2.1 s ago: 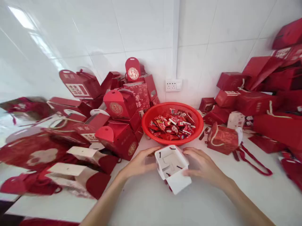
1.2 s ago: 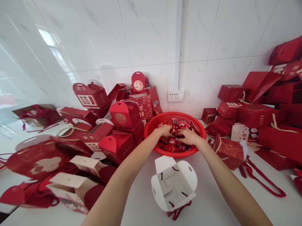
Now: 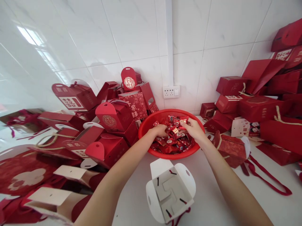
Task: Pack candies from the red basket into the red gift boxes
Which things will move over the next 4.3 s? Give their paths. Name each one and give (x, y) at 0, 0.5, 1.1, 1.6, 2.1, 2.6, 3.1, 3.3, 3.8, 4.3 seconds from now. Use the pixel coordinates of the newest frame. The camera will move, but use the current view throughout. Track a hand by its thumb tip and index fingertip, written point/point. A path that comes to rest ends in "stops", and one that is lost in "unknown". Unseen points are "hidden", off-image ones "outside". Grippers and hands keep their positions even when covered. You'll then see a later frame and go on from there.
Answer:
handful of red wrapped candies: (184, 123) (185, 123) (186, 123) (186, 123) (187, 123) (188, 123) (190, 122) (192, 122) (193, 122) (196, 121)
left hand: (170, 134)/(170, 131) (173, 134)/(171, 134) (175, 123)/(176, 124) (166, 136)/(171, 133) (177, 124)/(175, 124) (177, 120)/(178, 123) (181, 132)/(175, 131) (180, 123)/(174, 123) (177, 142)/(176, 139) (175, 156)/(177, 141)
right hand: (179, 122)/(180, 123) (179, 121)/(180, 121) (180, 117)/(182, 121) (180, 118)/(182, 121) (180, 119)/(183, 121) (181, 120)/(184, 118) (182, 116)/(185, 118) (184, 115)/(185, 117) (186, 113)/(189, 117) (193, 109)/(196, 117)

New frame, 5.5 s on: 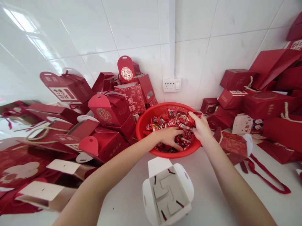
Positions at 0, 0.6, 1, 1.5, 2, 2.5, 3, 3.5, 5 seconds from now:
handful of red wrapped candies: (193, 119) (192, 121) (194, 124) (198, 124) (200, 123) (198, 124) (201, 124) (202, 122) (199, 122)
left hand: (181, 146)/(183, 136) (171, 123)/(170, 121) (176, 140)/(176, 141) (179, 139)/(177, 136) (178, 140)/(179, 140) (181, 152)/(178, 148) (171, 121)/(165, 118) (182, 132)/(174, 129) unknown
right hand: (187, 110)/(190, 113) (185, 115)/(187, 116) (187, 118)/(189, 119) (193, 118)/(194, 116) (196, 116)/(198, 116) (192, 118)/(194, 118) (200, 113)/(201, 115) (197, 113)/(198, 116) (189, 118)/(197, 118)

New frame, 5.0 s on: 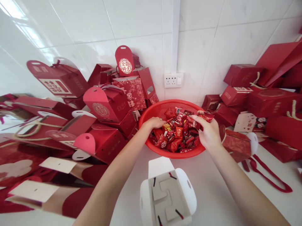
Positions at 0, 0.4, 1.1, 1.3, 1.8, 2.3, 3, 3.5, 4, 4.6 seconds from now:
handful of red wrapped candies: (202, 119) (201, 119) (201, 119) (200, 119) (199, 119) (198, 119) (198, 119) (197, 119) stops
right hand: (192, 115)/(200, 115) (192, 115)/(198, 112) (191, 116)/(197, 113) (191, 116)/(197, 113) (189, 116)/(196, 113) (189, 117)/(195, 113) (188, 117)/(195, 113) stops

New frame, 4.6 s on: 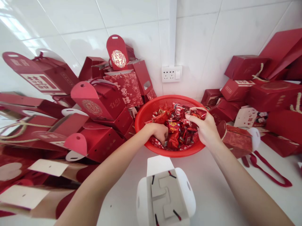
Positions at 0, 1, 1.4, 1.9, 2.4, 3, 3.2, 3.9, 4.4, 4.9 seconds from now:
handful of red wrapped candies: (196, 117) (194, 118) (196, 118) (196, 119) (195, 122) (196, 122) (197, 122) (197, 123) (200, 121) (199, 129)
pink candy with gold ends: hidden (171, 117) (174, 110) (179, 116) stops
left hand: (161, 146)/(162, 144) (171, 117)/(174, 116) (173, 107)/(174, 103) (178, 122)/(182, 112) (180, 126)/(182, 111) (179, 130)/(182, 109) (180, 128)/(181, 109) (181, 126)/(180, 109) (180, 125)/(178, 105) (178, 123)/(177, 110)
right hand: (186, 115)/(192, 110) (188, 112)/(191, 108) (188, 114)/(188, 109) (184, 122)/(187, 123) (181, 123)/(186, 126) (183, 123)/(188, 126) (183, 124)/(187, 126) (184, 126)/(187, 125) (187, 119)/(186, 119) (189, 121)/(186, 121)

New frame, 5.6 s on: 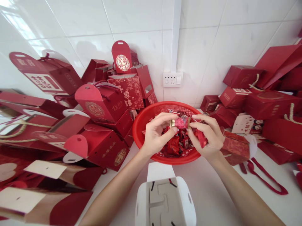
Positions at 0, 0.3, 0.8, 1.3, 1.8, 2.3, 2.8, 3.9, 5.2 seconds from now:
handful of red wrapped candies: (200, 135) (203, 131) (201, 134) (200, 133) (200, 133) (204, 124) hidden (202, 131) (210, 143)
pink candy with gold ends: (180, 123) (180, 122) (181, 124) (182, 124) (182, 124) (180, 122) (177, 121) (177, 124) (180, 133)
left hand: (178, 129)/(180, 118) (176, 128)/(179, 118) (177, 128)/(181, 120) (178, 129)/(182, 121) (178, 129)/(183, 120) (176, 127)/(179, 118) (173, 125)/(176, 117) (173, 129)/(176, 116) (170, 139)/(176, 119)
right hand: (190, 127)/(189, 126) (192, 124)/(191, 123) (191, 127)/(188, 128) (190, 126)/(189, 130) (190, 126)/(188, 130) (189, 119)/(193, 121) (185, 148)/(186, 149) (188, 124)/(186, 121) (186, 136)/(188, 138)

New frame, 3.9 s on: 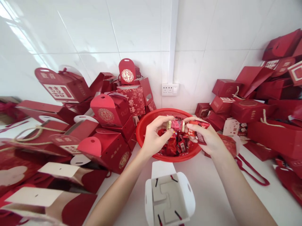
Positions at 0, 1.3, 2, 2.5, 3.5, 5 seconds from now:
handful of red wrapped candies: (196, 130) (202, 136) (196, 142) (192, 143) (188, 147) (159, 201)
pink candy with gold ends: (176, 126) (180, 132) (177, 134) (173, 138) (166, 187) hidden
left hand: (173, 130)/(176, 120) (173, 136)/(177, 120) (170, 131)/(177, 122) (166, 133)/(176, 128) (162, 167)/(166, 168) (156, 163)/(163, 168)
right hand: (186, 125)/(184, 123) (185, 134)/(186, 136) (182, 139)/(185, 140) (179, 141)/(184, 144) (175, 141)/(178, 145) (173, 174)/(171, 176)

